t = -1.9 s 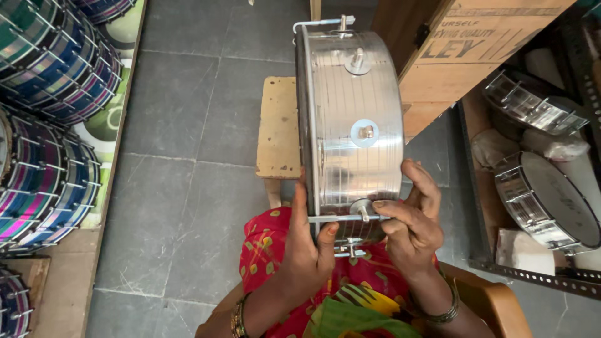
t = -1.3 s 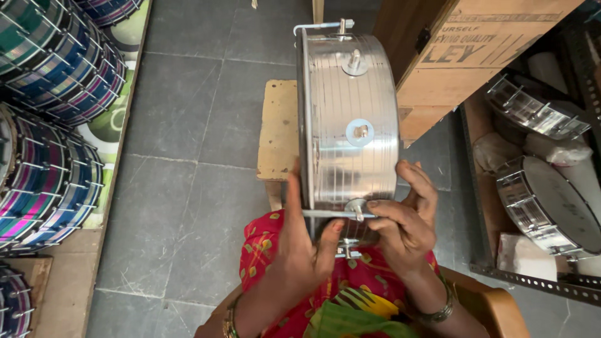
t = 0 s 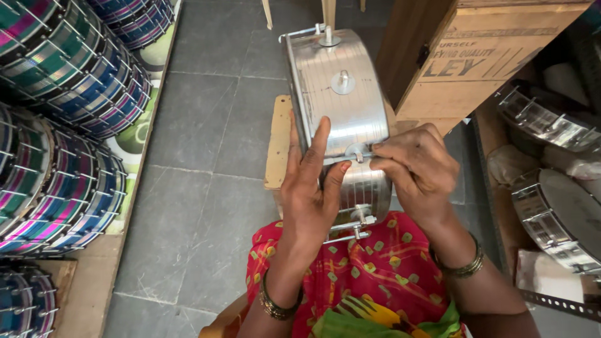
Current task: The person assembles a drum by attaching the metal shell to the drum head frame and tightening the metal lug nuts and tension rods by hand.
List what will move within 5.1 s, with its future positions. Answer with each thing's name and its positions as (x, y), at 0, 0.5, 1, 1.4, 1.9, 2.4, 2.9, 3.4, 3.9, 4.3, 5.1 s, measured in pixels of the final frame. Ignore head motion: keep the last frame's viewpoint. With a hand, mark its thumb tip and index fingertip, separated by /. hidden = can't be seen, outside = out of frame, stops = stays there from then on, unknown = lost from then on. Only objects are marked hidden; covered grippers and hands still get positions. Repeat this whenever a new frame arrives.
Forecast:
shiny steel drum: (340, 130) (344, 128) (347, 126) (350, 125) (356, 125) (355, 127) (351, 129) (352, 127) (352, 130) (344, 130) (350, 125)
hooked metal tension rod: (344, 157) (346, 159) (353, 150) (356, 148) (357, 141) (356, 146) (350, 148) (354, 147) (352, 98) (346, 90) (352, 94)
left hand: (344, 161)/(325, 118) (343, 159)/(319, 118) (335, 149)/(324, 113) (339, 145)/(329, 110) (341, 136)/(334, 100) (337, 143)/(330, 106) (332, 146)/(325, 109) (334, 143)/(329, 108) (332, 92)/(330, 62) (327, 79)/(329, 64) unknown
right hand: (368, 161)/(378, 146) (373, 159)/(379, 149) (382, 147)/(382, 137) (388, 143)/(385, 136) (381, 143)/(384, 130) (378, 145)/(381, 133) (375, 153)/(376, 134) (379, 145)/(381, 134) (377, 94)/(388, 91) (370, 89)/(383, 90) (392, 95)/(392, 91)

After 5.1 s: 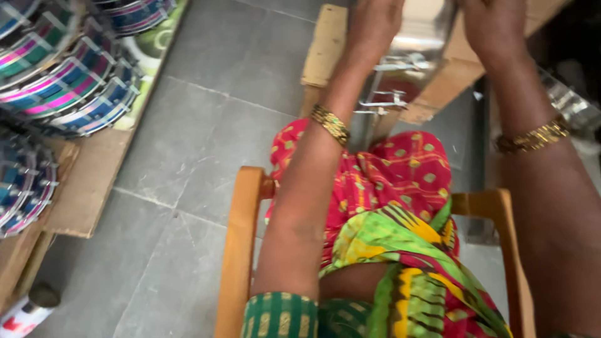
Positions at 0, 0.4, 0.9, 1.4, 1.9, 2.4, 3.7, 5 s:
shiny steel drum: (415, 33) (422, 31) (424, 34) (417, 22) (429, 7) outside outside (432, 8)
hooked metal tension rod: outside outside outside outside (421, 2) (426, 3) (423, 8) (418, 24)
right hand: (467, 2)/outside (477, 0)/outside (472, 3)/outside outside (442, 6)/outside (453, 11)/outside (446, 16)/(456, 11) outside

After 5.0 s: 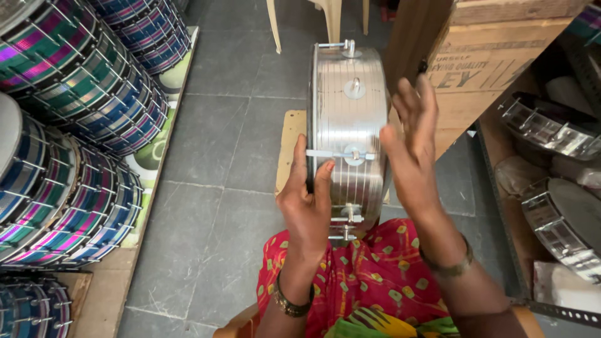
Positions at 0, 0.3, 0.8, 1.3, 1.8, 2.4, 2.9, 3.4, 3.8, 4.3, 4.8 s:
shiny steel drum: (348, 139) (354, 139) (359, 140) (360, 143) (359, 142) (354, 142) (353, 140) (351, 139) (352, 139) (350, 139) (345, 137)
small metal nut: hidden hidden hidden (376, 167) (374, 168) (372, 169) (370, 166) (369, 167) (369, 162) (364, 162) (360, 156)
right hand: (378, 133)/(423, 82) (375, 129)/(425, 78) (384, 149)/(432, 95) (375, 170)/(379, 159) (376, 164)/(379, 157) (368, 173)/(374, 163) (363, 173)/(372, 160) (364, 177)/(372, 161) (365, 164)/(367, 159) (363, 163)/(364, 155) (355, 161)/(359, 149)

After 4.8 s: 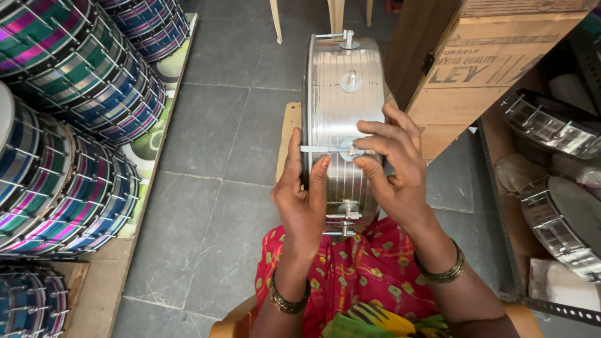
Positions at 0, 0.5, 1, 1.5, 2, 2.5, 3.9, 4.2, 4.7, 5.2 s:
shiny steel drum: (345, 131) (348, 131) (333, 139) (340, 138) (290, 141) (256, 149) (280, 152) (313, 151) (341, 149) (343, 149)
hooked metal tension rod: (332, 149) (335, 150) (308, 184) (314, 190) (256, 203) (191, 200) (243, 215) (287, 206) (309, 200) (318, 197)
hooked metal tension rod: hidden hidden hidden hidden (395, 100) (395, 100) (393, 124) hidden hidden hidden
left hand: (322, 159)/(295, 130) (326, 161)/(297, 132) (292, 132)/(272, 103) (295, 137)/(284, 107) (230, 143)/(219, 119) (177, 164)/(174, 144) (215, 171)/(203, 145) (260, 159)/(244, 133) (293, 148)/(279, 120) (302, 145)/(288, 116)
right hand: (355, 157)/(359, 145) (359, 152)/(361, 144) (325, 192)/(328, 180) (329, 202)/(332, 188) (452, 139)/(447, 128) (376, 150)/(375, 145) (382, 135)/(377, 132) (381, 141)/(377, 136) (375, 147)/(377, 145) (369, 178)/(372, 172)

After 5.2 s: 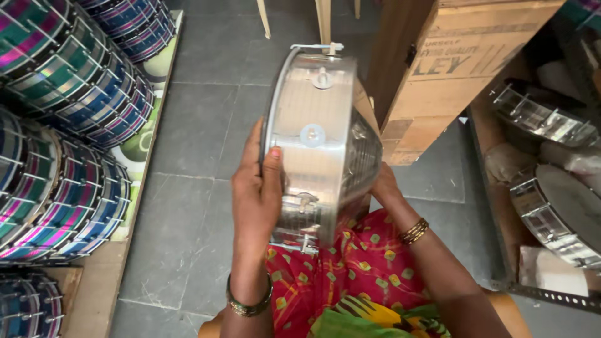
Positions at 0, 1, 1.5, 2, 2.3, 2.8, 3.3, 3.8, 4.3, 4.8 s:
shiny steel drum: (319, 150) (319, 159) (321, 163) (320, 158) (319, 157) (315, 155) (313, 153) (310, 147) (309, 146) (315, 150)
hooked metal tension rod: (296, 200) (303, 213) (308, 217) (304, 215) (305, 216) (301, 216) (298, 216) (296, 213) (296, 211) (304, 217)
hooked metal tension rod: hidden (301, 174) (239, 179) (264, 166) (158, 189) (147, 175) (149, 157) (153, 124) (136, 120) (109, 133)
left hand: (277, 149)/(263, 118) (285, 158)/(268, 124) (291, 164)/(273, 129) (288, 161)/(270, 125) (288, 160)/(270, 126) (286, 157)/(267, 123) (285, 163)/(262, 125) (280, 162)/(259, 134) (278, 159)/(258, 130) (286, 166)/(265, 135)
right hand: (357, 176)/(360, 170) (366, 136)/(376, 118) (316, 147)/(320, 120) (372, 138)/(379, 126) (344, 159)/(349, 146) (334, 154)/(340, 140) (330, 154)/(344, 144) (317, 155)/(330, 146) (325, 151)/(327, 142) (333, 154)/(338, 144)

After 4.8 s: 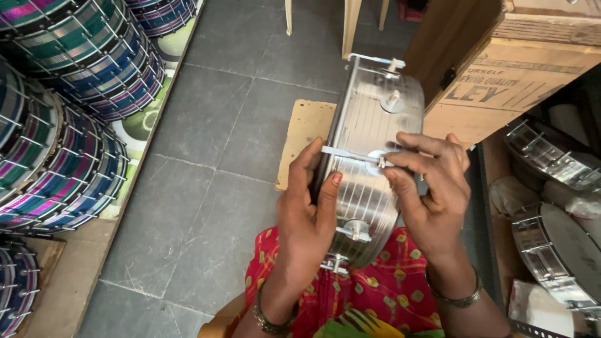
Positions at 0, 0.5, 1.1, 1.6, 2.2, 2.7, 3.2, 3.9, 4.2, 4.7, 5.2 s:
shiny steel drum: (369, 161) (374, 162) (375, 163) (379, 164) (379, 164) (380, 166) (380, 164) (384, 170) (383, 170) (380, 169) (366, 169)
hooked metal tension rod: (348, 232) (375, 235) (380, 237) (378, 243) (379, 244) (379, 244) (381, 247) (382, 247) (382, 248) (371, 244) (340, 250)
hooked metal tension rod: (355, 156) (369, 159) (377, 162) (377, 169) (378, 170) (379, 170) (380, 171) (380, 171) (380, 173) (378, 169) (371, 168)
small metal nut: (389, 164) (404, 163) hidden hidden (411, 174) (417, 175) (413, 175) (411, 175) (413, 177) (411, 173) hidden
left hand: (336, 174)/(316, 137) (350, 184)/(326, 148) (358, 188)/(333, 150) (355, 196)/(332, 158) (356, 196)/(332, 158) (357, 194)/(334, 156) (358, 198)/(336, 158) (359, 198)/(338, 159) (359, 200)/(337, 160) (348, 182)/(337, 152) (341, 123)/(336, 92)
right hand: (386, 169)/(394, 159) (399, 167)/(405, 151) (418, 151)/(412, 144) (417, 157)/(428, 134) (403, 179)/(406, 168) (404, 178)/(406, 165) (408, 178)/(407, 166) (407, 176)/(408, 166) (408, 180)/(410, 168) (407, 174)/(407, 164) (414, 186)/(407, 168)

